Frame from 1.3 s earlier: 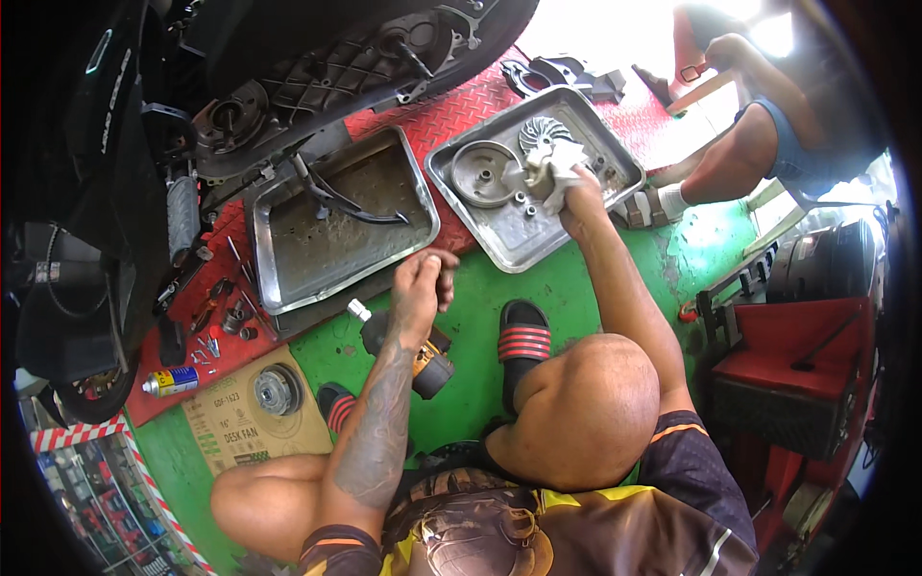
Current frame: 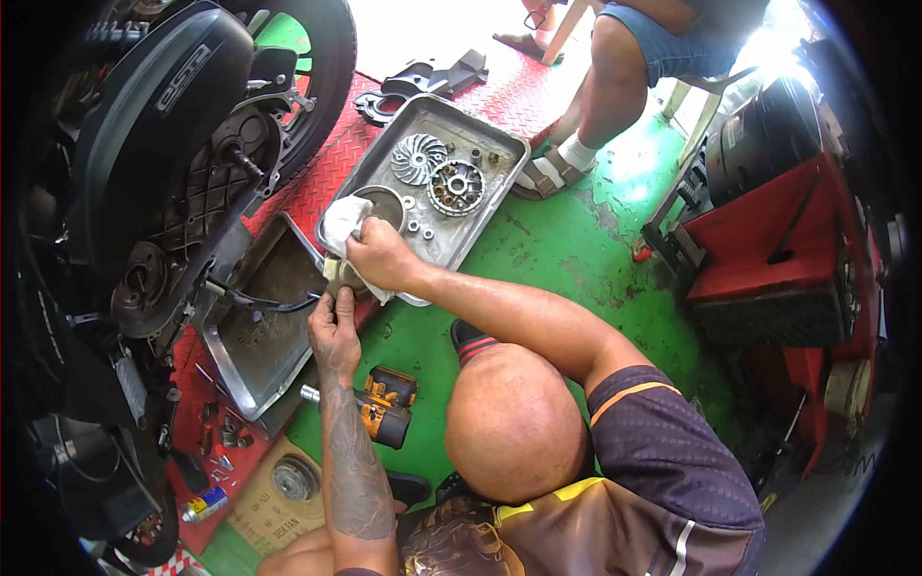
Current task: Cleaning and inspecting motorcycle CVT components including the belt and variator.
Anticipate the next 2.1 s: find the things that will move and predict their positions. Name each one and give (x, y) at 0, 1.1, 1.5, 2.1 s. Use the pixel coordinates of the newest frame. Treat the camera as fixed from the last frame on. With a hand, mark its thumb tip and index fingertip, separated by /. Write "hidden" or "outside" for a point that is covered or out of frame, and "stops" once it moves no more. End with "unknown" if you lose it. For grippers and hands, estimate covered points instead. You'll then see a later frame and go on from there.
white cleaning rag: (346, 223) (436, 166) (443, 138) (413, 58)
metal variator ramp plate: (343, 274) (405, 233) (426, 220) (431, 210)
left hand: (347, 290)/(353, 293) (431, 246)/(430, 244) (411, 265)/(403, 260) (321, 452)/(310, 443)
right hand: (346, 239)/(355, 253) (439, 185)/(447, 184) (443, 146)/(459, 146) (418, 57)/(410, 53)

